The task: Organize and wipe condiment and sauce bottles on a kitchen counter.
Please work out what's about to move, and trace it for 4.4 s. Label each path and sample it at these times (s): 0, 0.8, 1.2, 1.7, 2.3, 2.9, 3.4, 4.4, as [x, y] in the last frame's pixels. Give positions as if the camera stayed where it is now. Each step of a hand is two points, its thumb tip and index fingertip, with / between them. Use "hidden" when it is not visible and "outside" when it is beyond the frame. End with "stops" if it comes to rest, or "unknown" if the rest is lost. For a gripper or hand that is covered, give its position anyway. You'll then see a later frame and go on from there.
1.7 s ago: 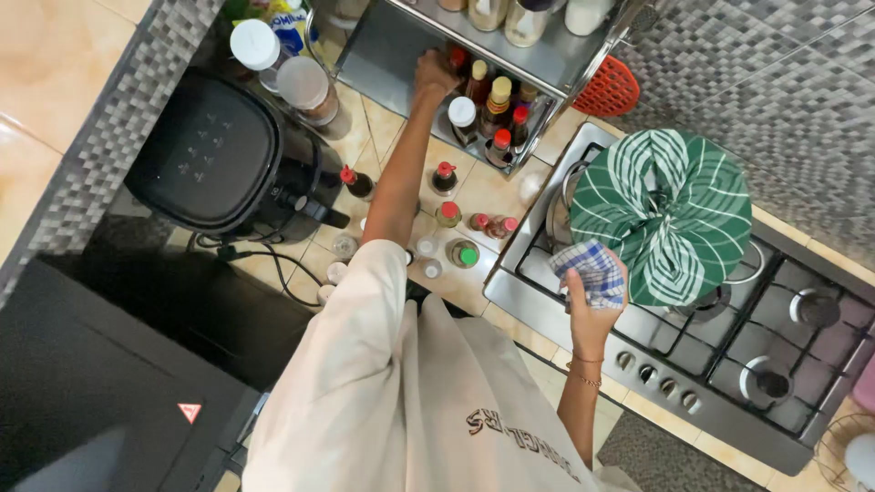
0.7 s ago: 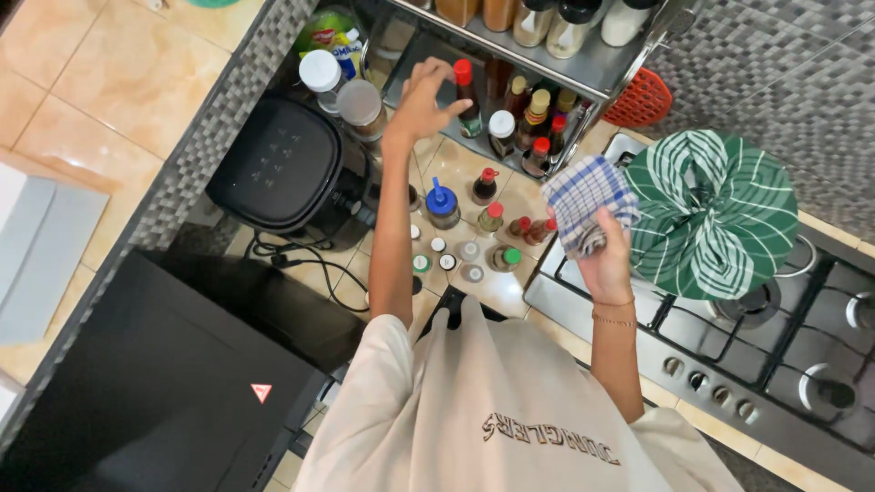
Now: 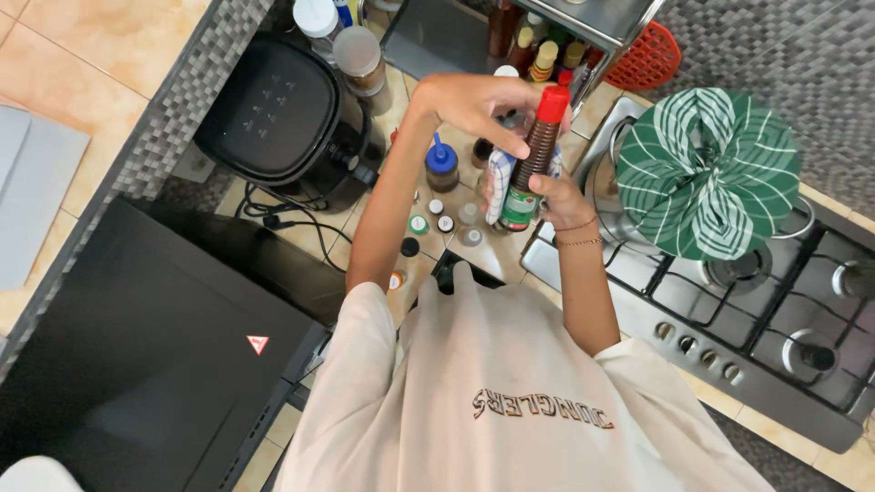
blue and white checked cloth: [502, 182] [541, 125] [550, 131] [545, 126] [535, 130] [545, 124] stops
dark sauce bottle with red cap and green label: [535, 160] [571, 137] [566, 148] [558, 145] [543, 148] [538, 152] [538, 157] [533, 160]
left hand: [523, 159]/[565, 131] [526, 190]/[500, 158] [500, 181]/[517, 216] [516, 196]/[507, 166] [515, 193]/[501, 176] [500, 190]/[501, 179] [483, 171]/[498, 213] [513, 202]/[503, 185]
right hand: [534, 184]/[500, 159] [576, 138]/[531, 122] [566, 164]/[530, 139] [555, 144]/[529, 130] [532, 144]/[518, 134] [540, 136]/[524, 134] [539, 145]/[532, 120] [544, 131]/[531, 121]

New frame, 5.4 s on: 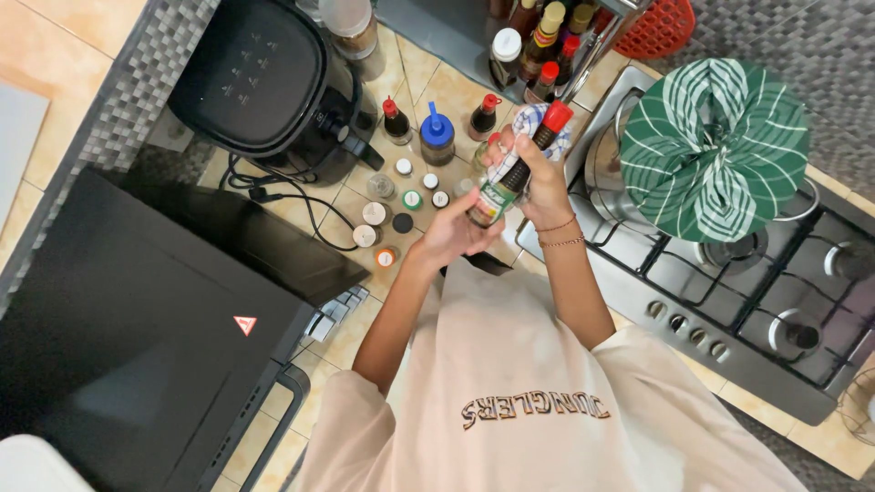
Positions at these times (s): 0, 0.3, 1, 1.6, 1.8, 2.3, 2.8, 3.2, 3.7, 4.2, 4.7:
blue and white checked cloth: [536, 127] [533, 125] [565, 121] [537, 171] [528, 178] [483, 204] [495, 214] [511, 192] [514, 191] [500, 172] [515, 145]
dark sauce bottle with red cap and green label: [518, 167] [517, 162] [514, 191] [497, 187] [486, 188] [468, 189] [409, 177] [314, 146] [305, 148] [312, 152] [322, 169]
left hand: [480, 191]/[494, 205] [478, 188]/[502, 193] [471, 222]/[496, 232] [481, 225]/[473, 193] [473, 232]/[456, 201] [471, 221]/[438, 194] [410, 196]/[374, 175] [318, 141]/[292, 130] [324, 139]/[297, 136] [316, 140]/[294, 146] outside
right hand: [522, 137]/[515, 127] [509, 137]/[506, 139] [559, 123]/[546, 96] [515, 167]/[540, 141] [506, 177]/[528, 148] [491, 180]/[465, 178] [504, 195]/[478, 189] [523, 176]/[499, 175] [528, 178]/[511, 172] [515, 159]/[499, 153] [536, 134]/[520, 122]

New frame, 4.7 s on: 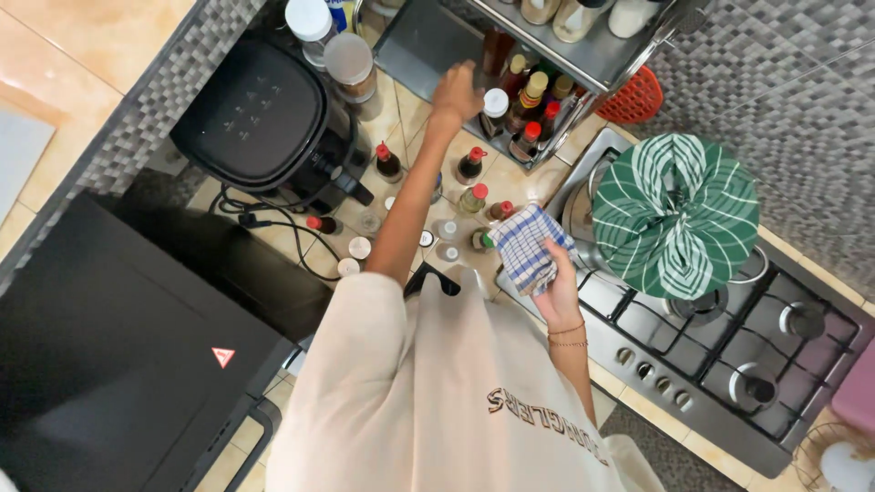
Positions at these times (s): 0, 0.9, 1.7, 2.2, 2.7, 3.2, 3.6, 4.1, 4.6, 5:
blue and white checked cloth: [529, 247] [580, 279] [576, 279] [540, 301] [487, 342] [502, 256] [518, 260] [530, 265] [531, 268] [532, 249]
orange ABC chili sauce bottle with red cap: [495, 52] [486, 61] [424, 107] [521, 351] [529, 382] [554, 315] [575, 329] [588, 337] [583, 341] [584, 333]
left hand: [481, 90]/[472, 63] [486, 88]/[474, 36] [440, 110]/[408, 69] [505, 342]/[515, 277] [495, 352]/[517, 286] [487, 334]/[484, 307] [489, 332]/[491, 306] [479, 307]/[500, 293] [470, 302]/[511, 302] [485, 325]/[500, 297]
right hand: [550, 241]/[534, 225] [609, 274]/[585, 255] [658, 286]/[582, 238] [578, 263]/[501, 251] [554, 322]/[487, 301] [553, 286]/[523, 253] [571, 308]/[517, 258] [575, 323]/[524, 257] [560, 335]/[535, 264] [566, 314]/[529, 263]

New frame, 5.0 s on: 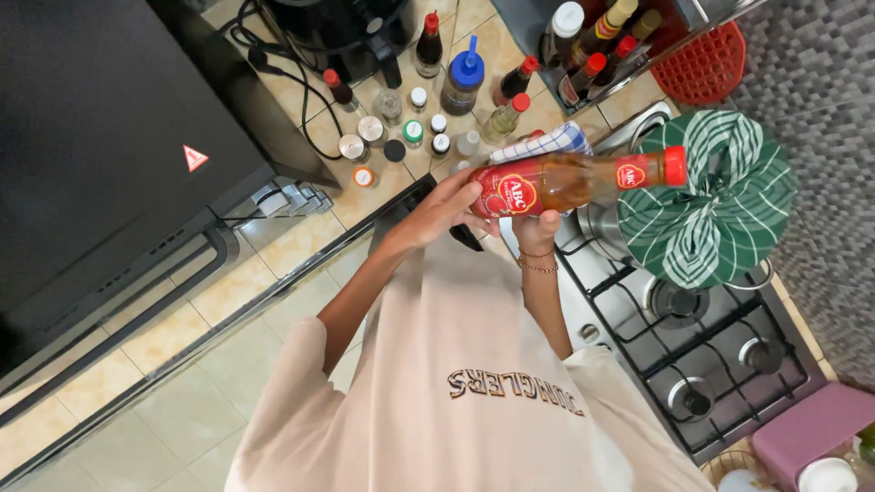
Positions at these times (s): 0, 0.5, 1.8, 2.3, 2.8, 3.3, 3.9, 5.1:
blue and white checked cloth: [544, 144] [539, 122] [563, 170] [543, 149] [546, 180] [552, 184] [586, 186] [686, 264]
orange ABC chili sauce bottle with red cap: [569, 180] [552, 154] [544, 208] [508, 183] [501, 191] [501, 206] [494, 210] [577, 263]
left hand: [476, 183]/[498, 173] [489, 204]/[470, 146] [466, 195]/[496, 214] [475, 229]/[454, 184] [468, 238]/[445, 196] [442, 223]/[444, 214] [435, 217]/[443, 196] [517, 281]/[524, 237]
right hand: [554, 212]/[535, 164] [570, 173]/[552, 141] [595, 213]/[576, 148] [566, 176]/[551, 156] [593, 184]/[556, 152] [609, 195]/[559, 155] [601, 200]/[590, 168] [695, 259]/[676, 249]

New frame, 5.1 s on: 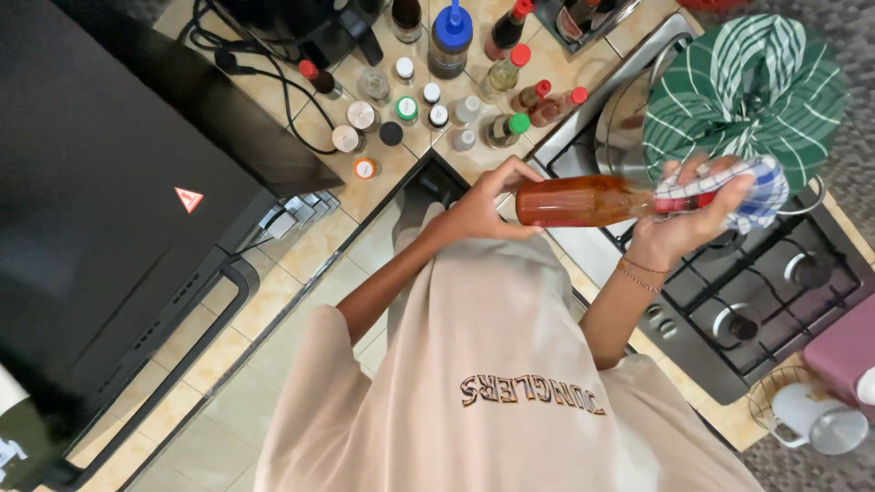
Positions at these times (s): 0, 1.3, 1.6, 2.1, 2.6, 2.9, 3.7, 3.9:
blue and white checked cloth: [738, 189] [592, 190] [581, 187] [600, 170] [623, 173] [619, 174] [679, 173] [652, 120]
orange ABC chili sauce bottle with red cap: [604, 201] [490, 175] [492, 171] [508, 175] stops
tomato ketchup bottle with cream cap: hidden hidden hidden outside outside outside outside [534, 72]
left hand: [537, 233]/[540, 182] [490, 192]/[496, 154] [497, 188]/[495, 147] [509, 146]/[515, 132] outside outside outside [512, 15]/outside
right hand: [751, 182]/[724, 171] [587, 176]/[601, 168] [572, 175]/[585, 166] [600, 161]/[612, 148] [624, 165]/[637, 149] [625, 165]/[638, 152] [732, 202]/[712, 136] [736, 165]/[711, 75]

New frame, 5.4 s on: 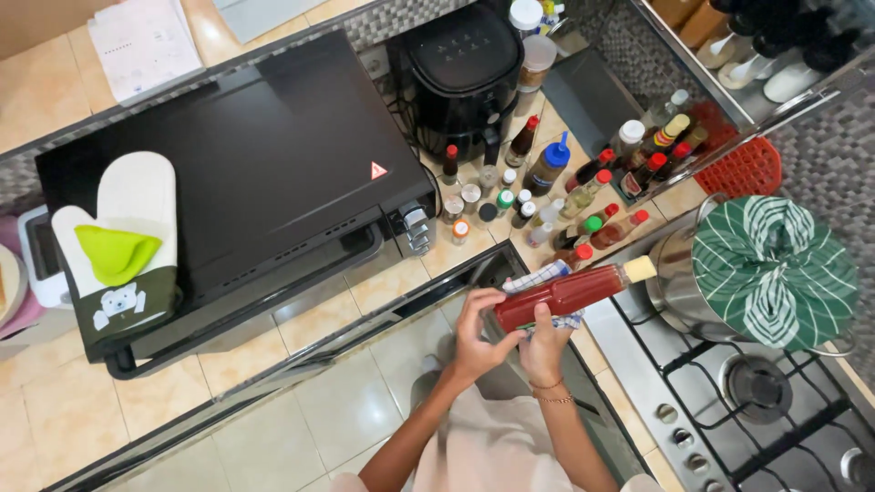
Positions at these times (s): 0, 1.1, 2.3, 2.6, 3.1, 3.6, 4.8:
blue and white checked cloth: [541, 283] [592, 227] [629, 210] [599, 215] [626, 214] [662, 211] [656, 186]
tomato ketchup bottle with cream cap: [567, 294] [617, 235] [625, 245] [605, 237] [621, 246] [630, 247] [641, 218]
left hand: [525, 333]/[502, 297] [587, 282]/[562, 258] [549, 269]/[560, 273] [584, 281]/[558, 262] [574, 281]/[566, 272] [557, 262]/[572, 273] [558, 244]/[576, 256]
right hand: [539, 302]/[551, 282] [639, 234]/[614, 222] [667, 230]/[618, 210] [617, 222]/[610, 211] [636, 221]/[626, 208] [676, 216]/[667, 196] [661, 203]/[634, 188]

